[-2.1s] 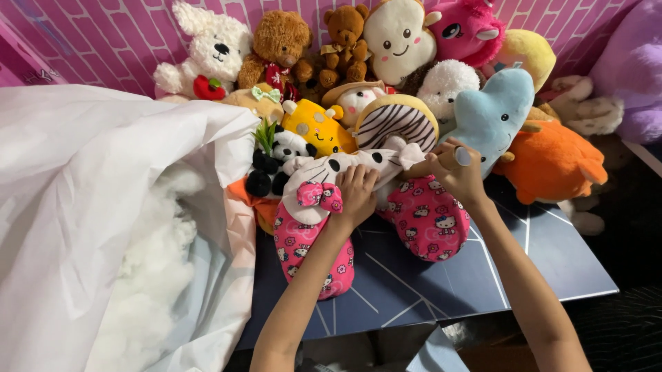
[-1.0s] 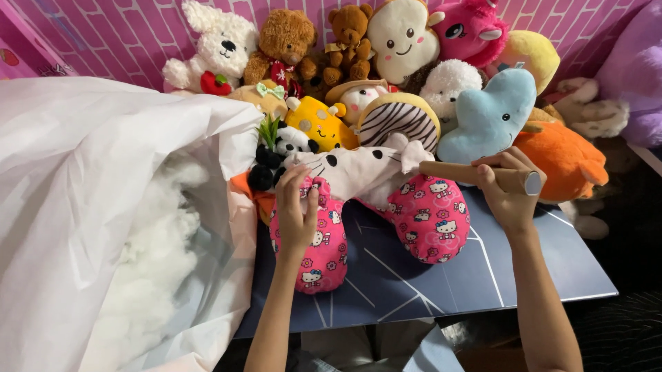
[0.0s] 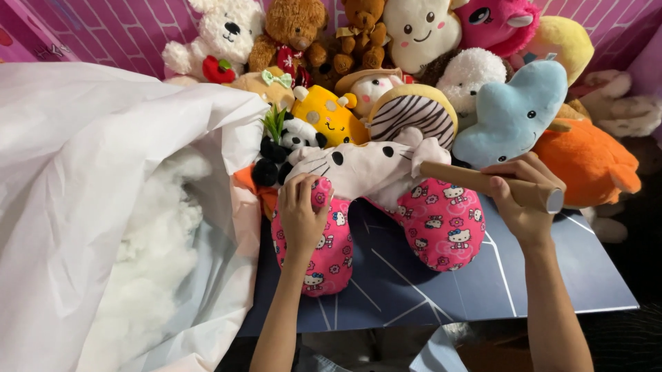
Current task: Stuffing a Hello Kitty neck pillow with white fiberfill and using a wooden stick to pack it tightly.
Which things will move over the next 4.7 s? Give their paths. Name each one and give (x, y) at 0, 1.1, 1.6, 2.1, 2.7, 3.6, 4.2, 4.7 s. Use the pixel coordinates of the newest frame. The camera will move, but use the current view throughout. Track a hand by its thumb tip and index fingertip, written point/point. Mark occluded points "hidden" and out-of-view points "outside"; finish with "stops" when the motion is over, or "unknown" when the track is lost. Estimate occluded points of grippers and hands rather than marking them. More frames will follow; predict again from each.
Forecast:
pink and white Hello Kitty neck pillow: (367, 188) (372, 183) (365, 183) (365, 183) (365, 183) (365, 183) (378, 179) (377, 179)
tuft of white fiberfill: hidden hidden hidden hidden hidden (400, 167) (422, 162) (423, 164)
left hand: (330, 190)/(318, 178) (299, 186)/(300, 172) (222, 251)/(207, 226) (188, 332)/(152, 318) (184, 335)/(143, 320) (305, 247)/(295, 227) (413, 179)/(413, 180) (417, 178)/(415, 182)
right hand: (490, 172)/(483, 171) (474, 232)/(469, 221) unknown

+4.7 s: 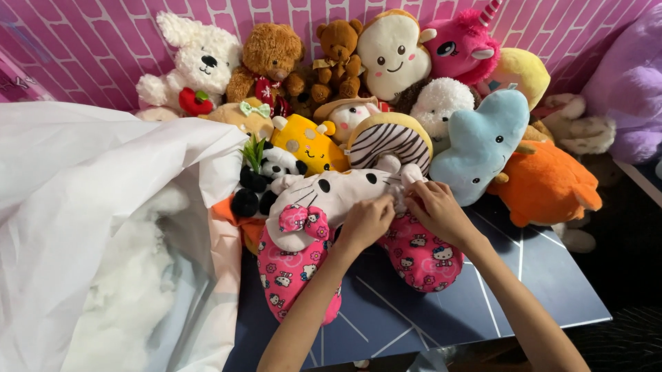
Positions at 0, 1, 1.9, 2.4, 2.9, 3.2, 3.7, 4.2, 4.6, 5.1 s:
brown tube-shaped stick: hidden hidden hidden hidden (469, 260) (475, 241) (485, 211) (445, 198) (417, 212) (419, 229)
left hand: (393, 206)/(392, 209) (384, 210)/(386, 205) (396, 205)/(393, 203) (406, 214)/(400, 204) (405, 209)/(401, 200) (412, 217)/(397, 211) (385, 200)/(379, 178) (378, 204)/(378, 177) (377, 198)/(379, 183) (388, 203)/(386, 202)
right hand: (407, 201)/(407, 197) (395, 193)/(388, 184) (411, 191)/(415, 188) (403, 199)/(407, 195) (471, 197)/(447, 189) (460, 256)/(464, 231) (503, 208)/(505, 199) (472, 175)/(476, 194) (411, 199)/(418, 222) (412, 232)/(407, 223)

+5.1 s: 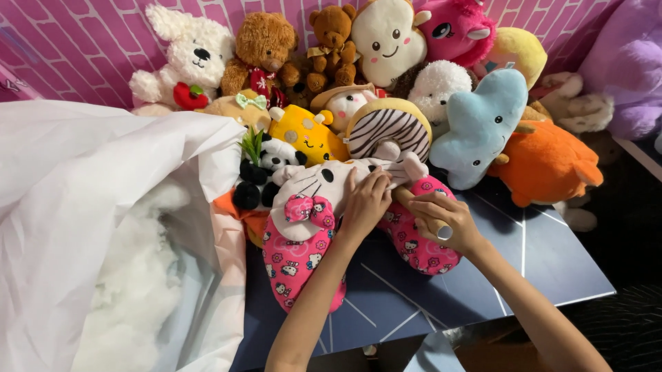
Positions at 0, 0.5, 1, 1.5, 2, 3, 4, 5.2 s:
brown tube-shaped stick: (422, 212) (450, 205) (411, 213) (431, 207) (439, 201) (423, 204) (443, 190) (400, 202)
left hand: (389, 189)/(387, 188) (372, 194)/(383, 181) (373, 195)/(382, 176) (385, 183)/(387, 179) (388, 183)/(384, 180) (390, 186)/(385, 184) (387, 184)/(384, 181) (384, 183)/(384, 184)
right hand: (415, 215)/(410, 207) (468, 205)/(450, 197) (404, 217)/(402, 211) (430, 213)/(425, 211) (441, 205)/(436, 206) (413, 203)/(413, 203) (444, 176)/(437, 183) (393, 187)/(397, 197)

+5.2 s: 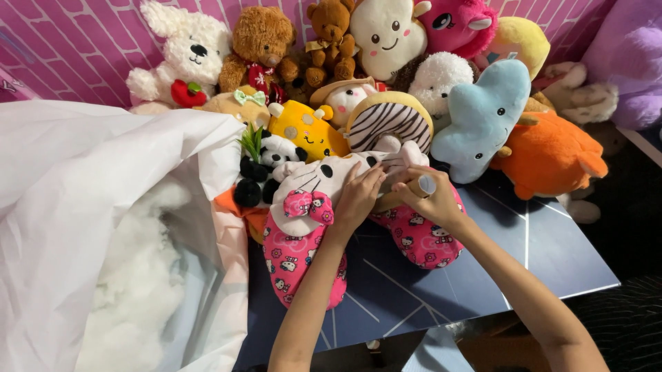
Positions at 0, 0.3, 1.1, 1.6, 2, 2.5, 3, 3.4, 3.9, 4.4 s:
brown tube-shaped stick: (403, 195) (415, 182) (436, 188) (427, 186) (444, 183) (495, 217) (475, 230) (475, 243) stops
left hand: (386, 177)/(386, 177) (388, 178)/(386, 177) (376, 184)/(382, 167) (377, 179)/(387, 162) (385, 188)/(388, 173) (423, 165)/(423, 154) (420, 170)/(420, 151) (405, 176)/(414, 168) (388, 167)/(387, 149) (220, 246)/(213, 221)
right hand: (396, 180)/(400, 190) (413, 171)/(416, 180) (438, 174)/(440, 192) (421, 181)/(421, 186) (449, 177)/(446, 180) (497, 219)/(497, 216) (471, 268)/(473, 235) (483, 265)/(482, 229) (514, 260)/(507, 225) (460, 242)/(446, 197)

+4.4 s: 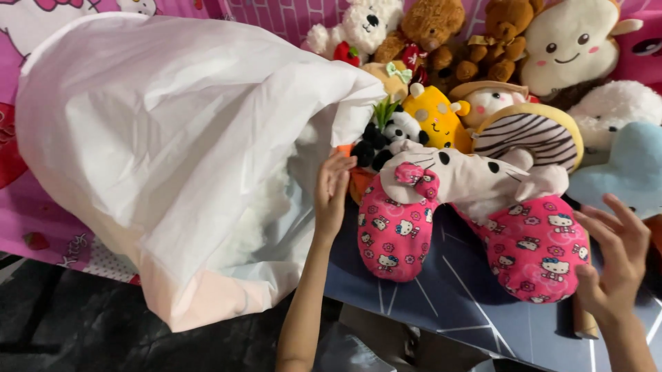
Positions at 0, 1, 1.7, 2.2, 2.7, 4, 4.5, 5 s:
tuft of white fiberfill: hidden hidden (314, 165) (371, 149) (559, 175) (543, 190) (549, 197) (547, 195)
left hand: (347, 173)/(346, 154) (287, 222)/(274, 198) (313, 178)/(311, 159) (309, 185)/(305, 157) (463, 182)/(472, 170) (540, 179)/(543, 174) (540, 182)/(554, 162) (543, 197)/(552, 167)
right hand: (578, 263)/(580, 217) (305, 152)/(303, 147) (329, 175)/(317, 174) (383, 157)/(368, 134) (553, 180)/(562, 161) (549, 197)/(556, 186) (554, 204)/(555, 187) (546, 204)/(560, 189)

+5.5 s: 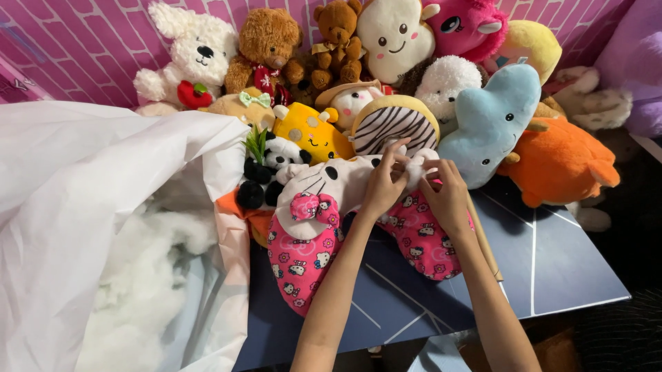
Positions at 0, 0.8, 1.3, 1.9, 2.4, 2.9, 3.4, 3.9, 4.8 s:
brown tube-shaped stick: (484, 238) (484, 238) (484, 238) (484, 238) (481, 235) (478, 233) (476, 231) (460, 231) (443, 204)
left hand: (406, 174)/(410, 140) (415, 181)/(419, 145) (416, 177)/(418, 158) (417, 172)/(423, 163) (413, 178)/(416, 172) (417, 174)/(420, 164) (427, 176)/(432, 170) (419, 170)/(422, 168) (420, 168)/(418, 169)
right hand: (423, 178)/(422, 164) (426, 174)/(428, 165) (430, 178)/(430, 165) (430, 176)/(436, 169) (436, 181)/(436, 172) (452, 184)/(446, 175) (470, 243)/(471, 214) (471, 243)/(463, 205) (439, 220)/(440, 191)

